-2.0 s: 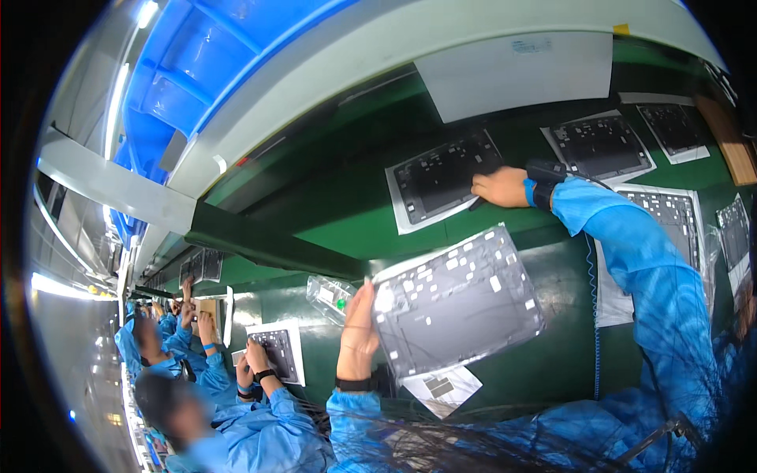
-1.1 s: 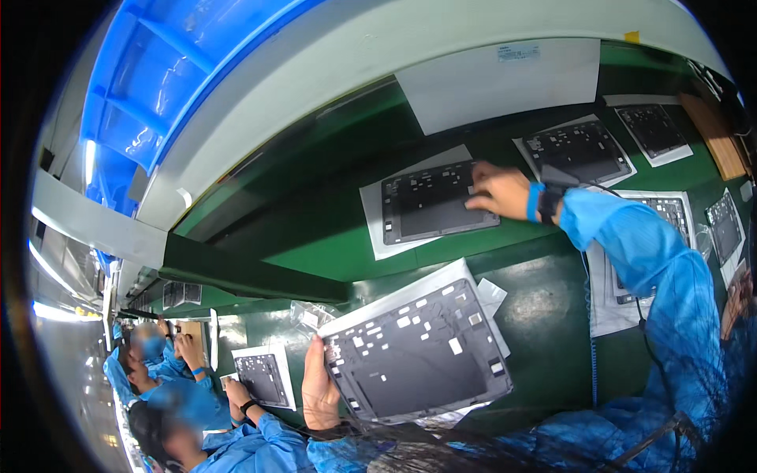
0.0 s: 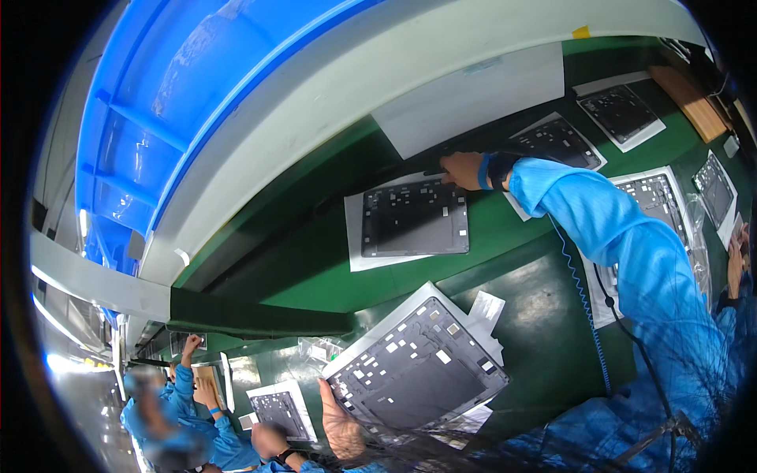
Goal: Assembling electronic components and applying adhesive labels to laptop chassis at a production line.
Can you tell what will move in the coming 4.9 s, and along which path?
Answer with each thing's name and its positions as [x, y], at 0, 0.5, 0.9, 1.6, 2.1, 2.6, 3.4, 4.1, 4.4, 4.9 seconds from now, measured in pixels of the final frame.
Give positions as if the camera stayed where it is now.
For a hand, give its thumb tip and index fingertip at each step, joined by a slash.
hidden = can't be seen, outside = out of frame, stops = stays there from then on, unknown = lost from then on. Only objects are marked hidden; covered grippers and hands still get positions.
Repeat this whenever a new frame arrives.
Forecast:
dark gray laptop chassis on white liner: [416, 372] [468, 265] [400, 235] [384, 248] stops
dark gray laptop chassis on white liner: [414, 219] [573, 197] [647, 223] [635, 222] stops
black tweezers: [435, 173] [591, 125] [677, 172] hidden hidden [486, 342] [664, 394] [616, 368] [584, 350] hidden
long strip of gray adhesive labels: [432, 405] [432, 405] [432, 405] [432, 405] [422, 388] [410, 409] [387, 401] stops
white sheet of small labels: [464, 423] [464, 423] [464, 423] [464, 423] [452, 408] [445, 412] [427, 410] stops
white backing paper strips: [485, 319] [485, 319] [485, 319] [485, 319] [456, 353] [465, 362] [677, 366] hidden hidden hidden
left hand: [319, 384]/[339, 368] [354, 228]/[384, 230] [342, 232]/[351, 226] [422, 355]/[405, 327] [469, 419]/[433, 387] [448, 417]/[407, 395] [445, 434]/[438, 410] [324, 431]/[314, 420] [316, 438]/[306, 429] [366, 438]/[366, 428]
right hand: [446, 183]/[451, 173] [591, 145]/[588, 129] [677, 183]/[673, 173] [675, 182]/[672, 168] [508, 357]/[496, 322] [503, 359]/[493, 329] [663, 396]/[665, 394] [602, 371]/[599, 368] [571, 352]/[570, 348] [580, 333]/[583, 322]

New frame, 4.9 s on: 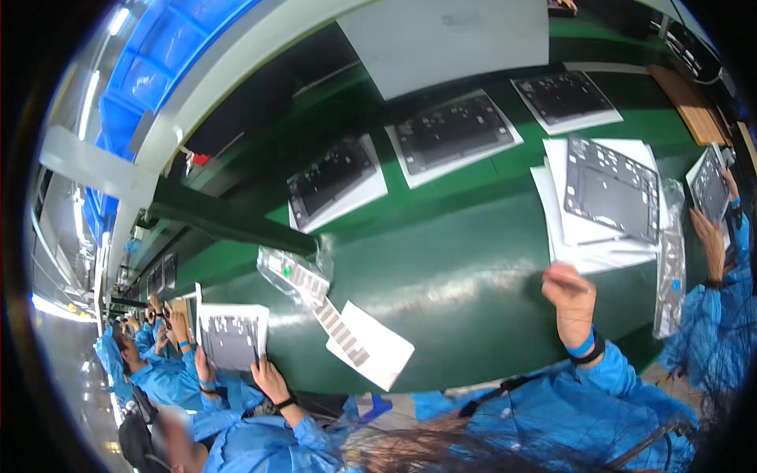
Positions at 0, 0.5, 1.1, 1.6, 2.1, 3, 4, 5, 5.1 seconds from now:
dark gray laptop chassis on white liner: [453, 132] [444, 138] [431, 181] [441, 250] stops
black tweezers: hidden hidden [516, 161] [511, 248] [441, 295] [444, 331] [420, 215] stops
long strip of gray adhesive labels: [342, 333] [342, 333] [342, 333] [342, 333] [356, 310] [361, 311] [345, 303] stops
white sheet of small labels: [373, 345] [373, 345] [373, 345] [359, 336] [386, 313] [395, 318] [388, 311] stops
left hand: [311, 376]/[313, 367] [408, 166]/[396, 176] [391, 221]/[380, 212] [402, 357]/[380, 329] [415, 348]/[386, 315] [425, 365]/[390, 313] [434, 293]/[402, 252] stops
right hand: [541, 287]/[545, 275] [487, 128]/[500, 133] [508, 155]/[505, 164] [516, 241]/[501, 244] [434, 306]/[431, 297] [432, 342]/[436, 336] [406, 221]/[412, 223] stops

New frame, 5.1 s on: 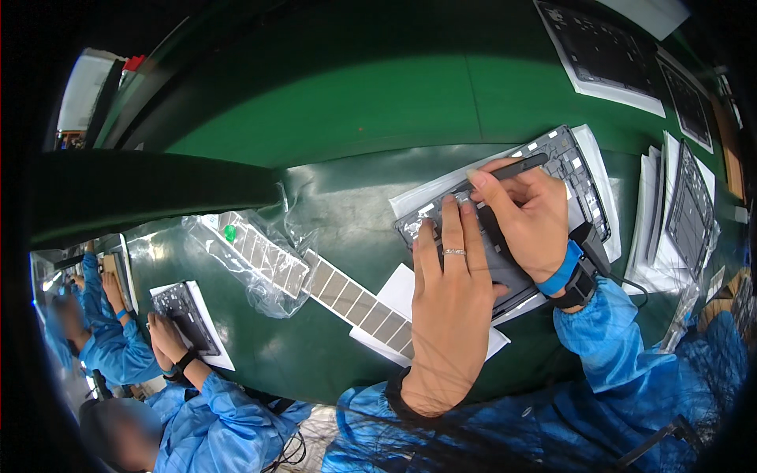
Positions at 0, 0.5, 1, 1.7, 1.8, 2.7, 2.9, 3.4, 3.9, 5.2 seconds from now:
dark gray laptop chassis on white liner: [506, 222] [506, 222] [506, 222] [506, 222] [506, 222] [506, 222] [506, 222] [506, 222] [483, 208] [429, 59]
dark gray laptop chassis on white liner: [600, 50] [600, 50] [600, 50] [600, 50] [600, 50] [600, 50] [600, 50] [600, 50] [549, 35] [530, 50]
black tweezers: [506, 171] [583, 213] [446, 314] [549, 249] [581, 224] [604, 153] [605, 155] [605, 153] hidden [579, 138]
left hand: [496, 287]/[464, 215] [464, 270]/[433, 215] [428, 345]/[387, 299] [419, 356]/[383, 306] [416, 359]/[381, 307] [567, 261]/[565, 189] [568, 261]/[567, 189] [571, 261]/[568, 182] [577, 250]/[568, 188] [485, 67]/[496, 68]
right hand: [474, 178]/[477, 173] [555, 214]/[550, 192] [428, 330]/[430, 312] [509, 276]/[505, 266] [547, 240]/[540, 233] [589, 154]/[587, 151] [589, 156]/[588, 151] [590, 156]/[589, 149] [520, 65]/[522, 45] [578, 108]/[570, 88]

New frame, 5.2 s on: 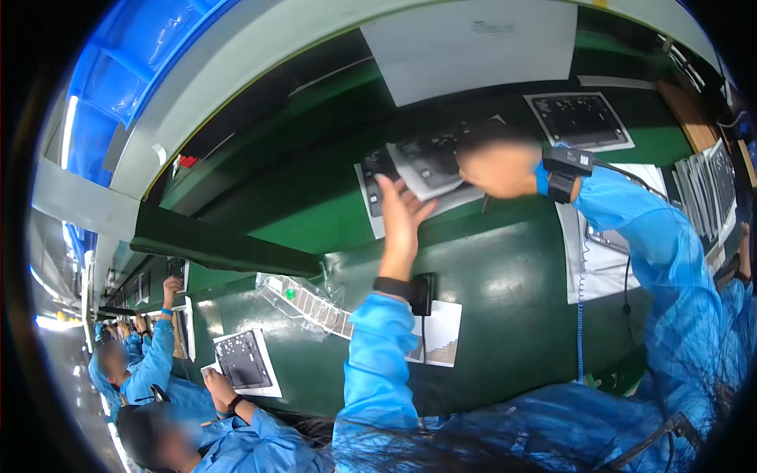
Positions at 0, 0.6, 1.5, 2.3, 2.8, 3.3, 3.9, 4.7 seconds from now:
dark gray laptop chassis on white liner: [396, 177] [379, 188] stops
dark gray laptop chassis on white liner: [450, 154] [460, 280] stops
black tweezers: [486, 201] [503, 332] [485, 322] [474, 320] [466, 246] [455, 246] stops
long strip of gray adhesive labels: [334, 319] [334, 319] [375, 339] stops
white sheet of small labels: [432, 332] [416, 336] [395, 331] stops
left hand: [419, 179]/[432, 174] [426, 307]/[405, 285] [462, 360]/[448, 317] unknown
right hand: [481, 182]/[470, 172] [487, 346]/[480, 339] [471, 336]/[474, 325] [462, 334]/[464, 328] [446, 253]/[450, 251] [436, 253]/[440, 251] stops

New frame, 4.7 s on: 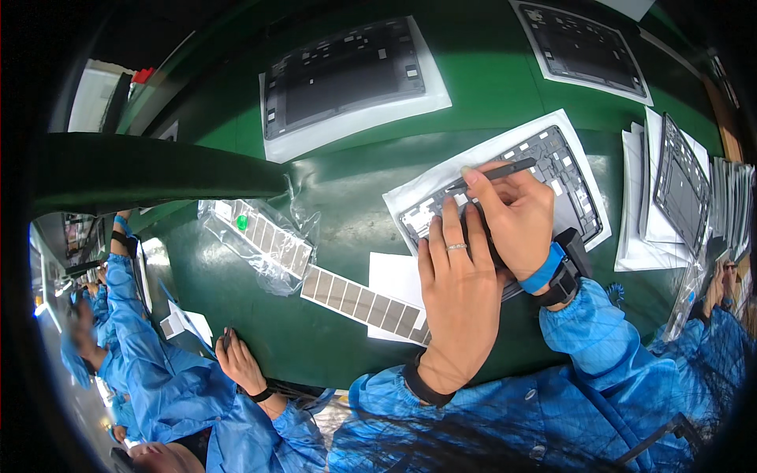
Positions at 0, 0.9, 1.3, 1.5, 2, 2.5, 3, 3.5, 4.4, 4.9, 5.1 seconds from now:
black tweezers: [494, 174] [551, 248] [506, 176] [504, 174] [497, 167] [501, 174] [501, 176] [496, 163] [488, 160] [514, 168] [510, 168]
long strip of gray adhesive labels: [367, 305] [387, 310] [372, 307] stops
left hand: [499, 266]/[469, 208] [432, 326]/[383, 286] [476, 275]/[441, 228] [482, 256]/[453, 210] [461, 245]/[452, 203] [446, 240]/[449, 207] [434, 246]/[448, 206] [455, 247]/[448, 212] [467, 252]/[459, 213] [465, 255]/[463, 209] [461, 265]/[453, 215]
right hand: [469, 175]/[473, 174] [533, 265]/[530, 247] [487, 187]/[484, 173] [484, 182]/[480, 168] [476, 178]/[476, 173] [476, 185]/[479, 181] [477, 183]/[479, 181] [473, 173]/[475, 169] [466, 170]/[471, 166] [490, 174]/[491, 166] [490, 174]/[490, 165]

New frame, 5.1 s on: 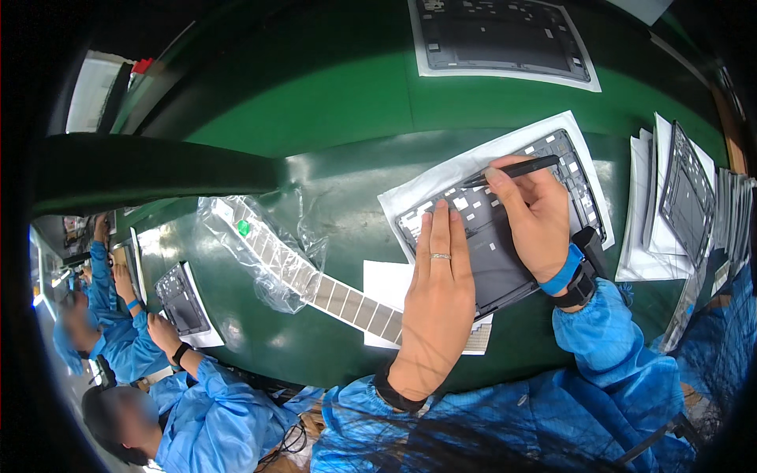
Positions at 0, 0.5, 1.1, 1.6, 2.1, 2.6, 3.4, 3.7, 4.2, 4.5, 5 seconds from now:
dark gray laptop chassis on white liner: [497, 220] [497, 220] [497, 220] [497, 220] [497, 220] [497, 220] [507, 220] [486, 230] [501, 155] [402, 88] [439, 35]
dark gray laptop chassis on white liner: [503, 35] [503, 35] [503, 35] [503, 35] [503, 35] [503, 35] [503, 35] [439, 18] hidden hidden [560, 187]
black tweezers: [513, 170] [535, 164] [449, 317] [563, 226] [603, 161] [600, 162] hidden hidden [636, 48] [718, 160] hidden
long strip of gray adhesive labels: [367, 313] [367, 313] [356, 304] [368, 318] [384, 321] [384, 321] [384, 321] [384, 321] [384, 321] [384, 321] hidden
left hand: [458, 269]/[450, 217] [456, 248]/[458, 190] [439, 338]/[380, 285] [444, 340]/[389, 281] [561, 279]/[553, 226] [570, 246]/[573, 187] [574, 264]/[574, 215] [553, 274]/[558, 244] [555, 181]/[569, 145] [511, 99]/[512, 70] [431, 83]/[437, 62]
right hand: [491, 175]/[492, 166] [520, 168]/[516, 156] [431, 334]/[435, 319] [542, 230]/[536, 223] [590, 157]/[586, 159] [585, 162]/[587, 162] [504, 48]/[527, 44] [485, 46]/[497, 46] [624, 45]/[619, 37] [710, 157]/[695, 124] [635, 195]/[628, 166]

